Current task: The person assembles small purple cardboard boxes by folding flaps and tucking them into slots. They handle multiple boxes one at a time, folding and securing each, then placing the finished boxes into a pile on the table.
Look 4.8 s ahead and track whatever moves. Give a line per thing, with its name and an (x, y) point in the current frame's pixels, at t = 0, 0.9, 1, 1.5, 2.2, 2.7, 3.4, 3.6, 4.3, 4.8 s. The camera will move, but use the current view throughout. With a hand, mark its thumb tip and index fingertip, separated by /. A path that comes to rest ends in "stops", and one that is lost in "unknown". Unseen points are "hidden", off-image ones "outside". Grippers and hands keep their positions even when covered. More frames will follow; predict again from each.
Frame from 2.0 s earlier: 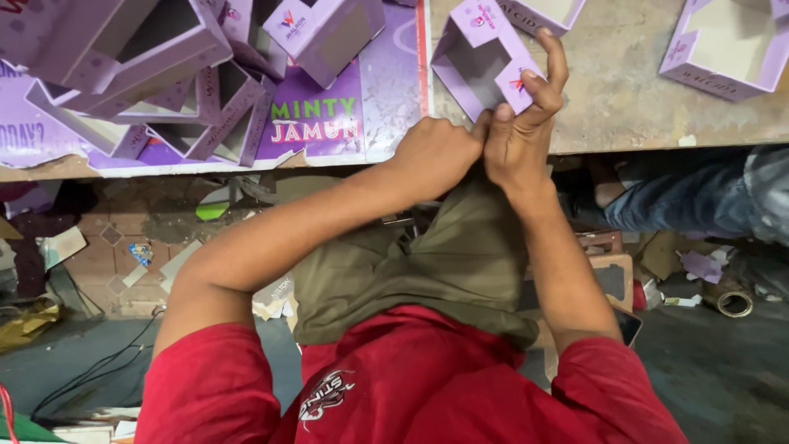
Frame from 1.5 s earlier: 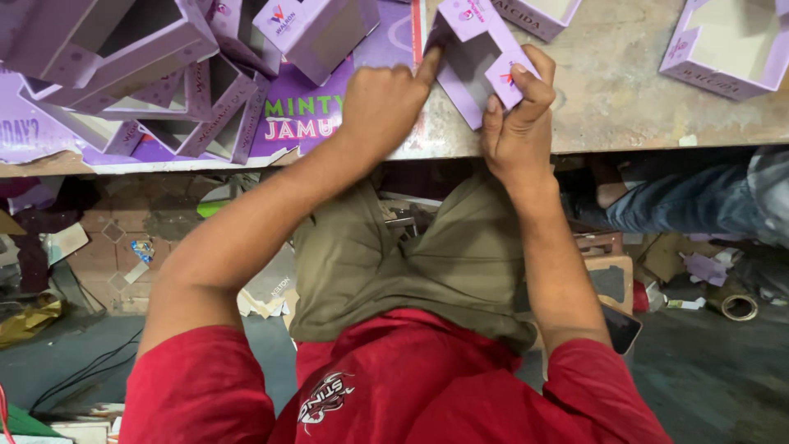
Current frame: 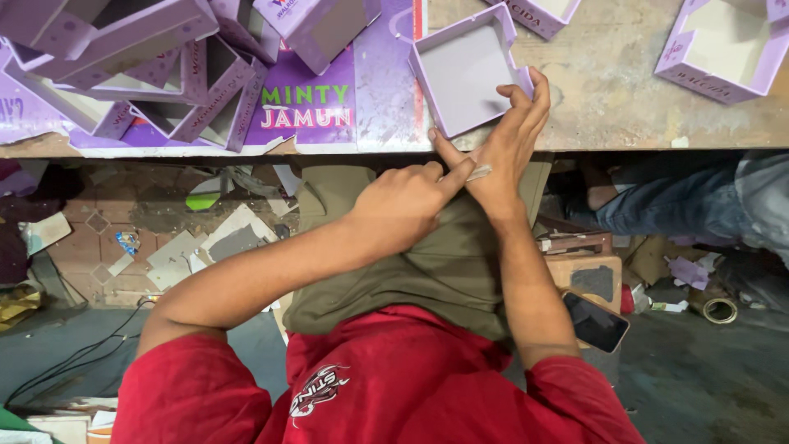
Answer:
purple cardboard box: (470, 70) (471, 74) (472, 74) (472, 70) (466, 70) (483, 75) (453, 104) (446, 85) (448, 84) (424, 139)
flat pale folding tool: (475, 174) (437, 63) (452, 109) (470, 132) (393, 38) (412, 94) (465, 44) (469, 60) (481, 111) (436, 151)
left hand: (435, 204)/(464, 153) (408, 97)/(436, 55) (419, 127)/(448, 93) (444, 148)/(463, 120) (382, 67)/(388, 26) (394, 118)/(402, 65) (446, 70)/(458, 28) unknown
right hand: (436, 130)/(506, 90) (441, 131)/(501, 100) (440, 130)/(502, 98) (439, 128)/(499, 103) (439, 129)/(492, 100) (456, 134)/(471, 118) (486, 144)/(463, 114) (489, 132)/(463, 103) (493, 147)/(467, 123) (466, 176)/(453, 156)

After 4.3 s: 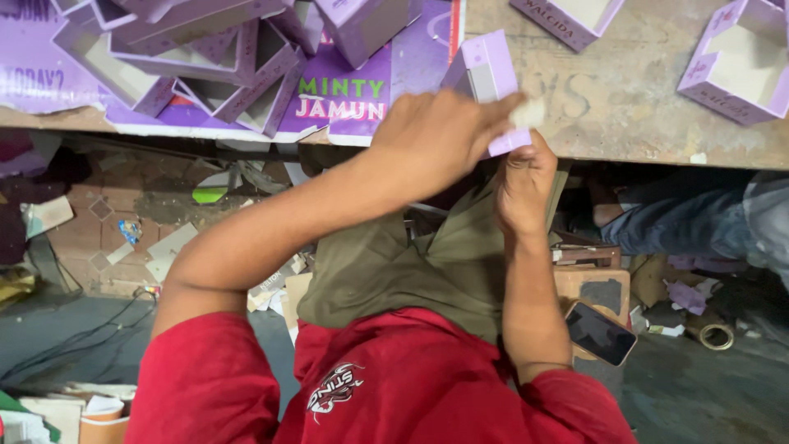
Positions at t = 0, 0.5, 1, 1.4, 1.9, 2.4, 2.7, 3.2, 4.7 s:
purple cardboard box: (488, 86) (463, 135) (236, 253) hidden hidden hidden hidden hidden hidden
purple cardboard box: (567, 17) (567, 17) (567, 17) (567, 17) (567, 17) (567, 17) outside outside (501, 30)
flat pale folding tool: (524, 113) (480, 146) (190, 265) hidden hidden hidden outside (180, 204) hidden
left hand: (495, 119)/(513, 84) (474, 175)/(483, 102) (215, 293)/(218, 268) outside outside outside (28, 126)/(9, 113) (200, 185)/(183, 174) (478, 121)/(485, 104)
right hand: (526, 151)/(499, 127) (498, 176)/(481, 157) (501, 208)/(522, 157) (502, 170)/(513, 146) (515, 175)/(519, 162) (563, 116)/(569, 107) (575, 19)/outside (486, 44)/outside (503, 80)/(528, 50)

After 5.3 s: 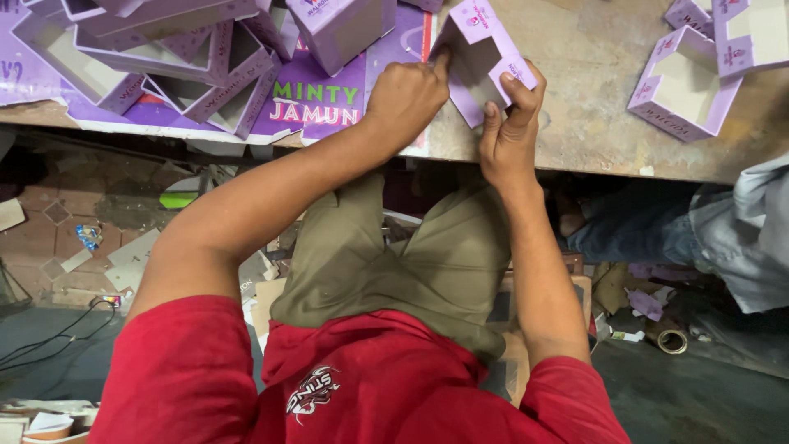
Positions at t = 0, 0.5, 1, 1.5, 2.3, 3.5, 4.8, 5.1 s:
purple cardboard box: (481, 60) (477, 53) (504, 68) (486, 68) (486, 67) (485, 68) (498, 83) (498, 79)
flat pale folding tool: hidden hidden (428, 78) (436, 96) (448, 122) (345, 87) hidden hidden
left hand: (425, 84)/(440, 47) (424, 99)/(444, 69) (402, 99)/(416, 73) (424, 90)/(429, 74) (425, 123)/(437, 107) (465, 141)/(442, 77) (426, 100)/(427, 54) (428, 58)/(455, 19)
right hand: (487, 102)/(507, 77) (484, 99)/(507, 69) (522, 101)/(551, 78) (485, 118)/(512, 86) (486, 116)/(514, 83) (486, 114)/(512, 83) (545, 106)/(570, 81) (469, 136)/(561, 82)

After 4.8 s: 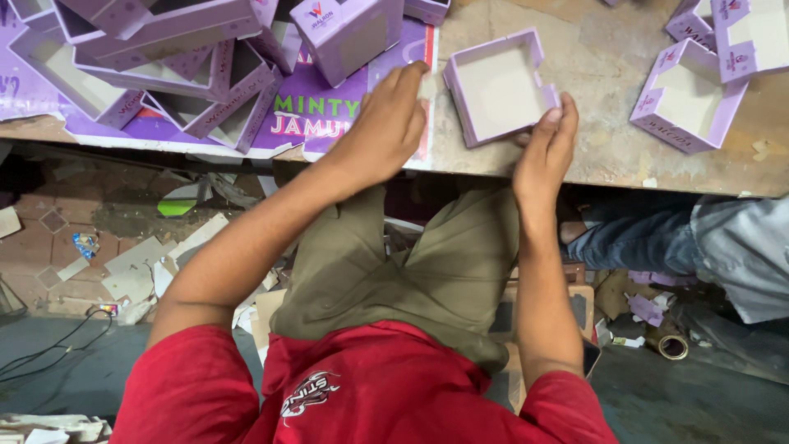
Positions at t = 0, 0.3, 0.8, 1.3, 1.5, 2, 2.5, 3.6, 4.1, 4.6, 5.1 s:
purple cardboard box: (499, 88) (499, 84) (502, 77) (506, 80) (508, 81) (516, 84) (480, 122) (472, 110) (502, 108) (603, 99) hidden
flat pale folding tool: hidden hidden (390, 175) (358, 74) (368, 108) (431, 135) (445, 112) (427, 161) (454, 110) (393, 95) (463, 73)
left hand: (427, 106)/(427, 60) (429, 64)/(455, 25) (483, 161)/(498, 141) (435, 37)/(458, 3) (446, 75)/(472, 37) (453, 119)/(458, 108) (487, 110)/(518, 83) (468, 160)/(494, 135) (460, 124)/(461, 93) (507, 88)/(494, 42) (559, 66)/(540, 45)
right hand: (546, 110)/(571, 86) (470, 141)/(562, 87) (493, 129)/(559, 90) (468, 130)/(544, 94) (467, 130)/(536, 94) (486, 134)/(498, 131) (511, 171)/(482, 128) (491, 162)/(479, 146) (457, 163)/(465, 136) (572, 159)/(578, 140) outside

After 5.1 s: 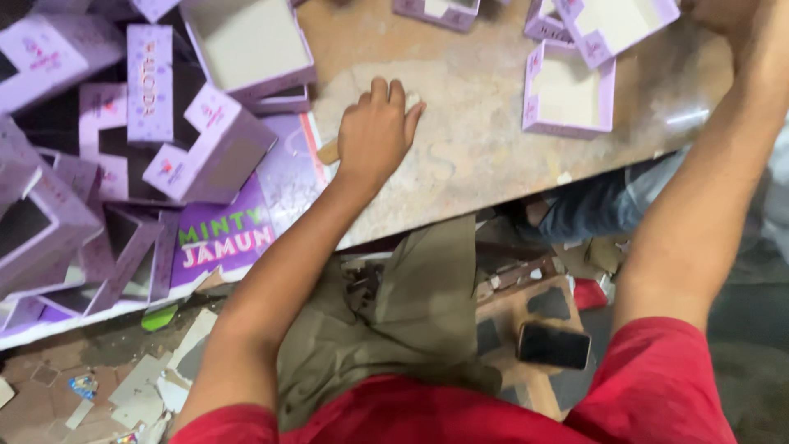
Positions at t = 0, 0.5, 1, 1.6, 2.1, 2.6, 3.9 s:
purple cardboard box: (615, 21) (615, 21) (586, 38) (517, 79) (371, 148) (351, 151) (379, 202)
flat pale folding tool: (335, 148) (318, 148) (323, 149) (383, 112) hidden hidden hidden
left hand: (420, 109)/(394, 95) (403, 104)/(379, 84) (410, 103)/(386, 82) (369, 145)/(369, 132) (337, 169)/(343, 135) (374, 192)/(380, 163) (415, 227)/(411, 188)
right hand: (714, 13)/(721, 23) (670, 29)/(683, 28) unknown

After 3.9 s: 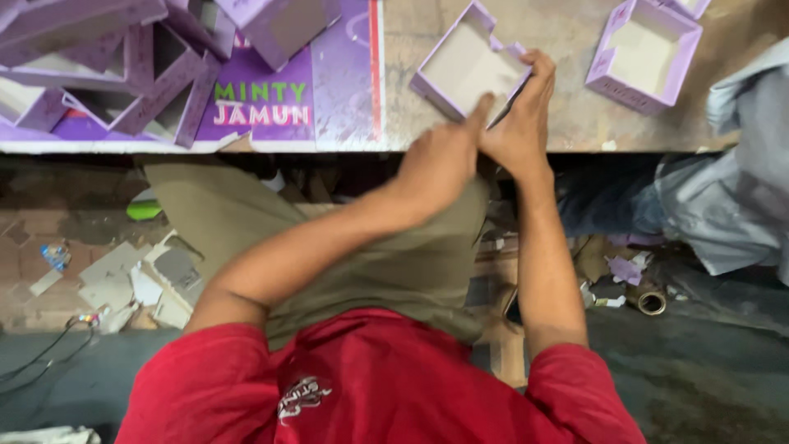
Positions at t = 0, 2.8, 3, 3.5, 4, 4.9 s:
purple cardboard box: (642, 54) (642, 54) (644, 37) (497, 64) (502, 57) (511, 43)
flat pale folding tool: hidden (397, 109) (391, 102) (388, 130) (403, 113) hidden
left hand: (471, 143)/(482, 100) (391, 133)/(393, 99) (389, 130)/(390, 94) (388, 138)/(393, 105) (393, 144)/(393, 107) (460, 114)/(477, 85)
right hand: (481, 103)/(528, 58) outside (597, 55)/(619, 39) (510, 49)/outside unknown

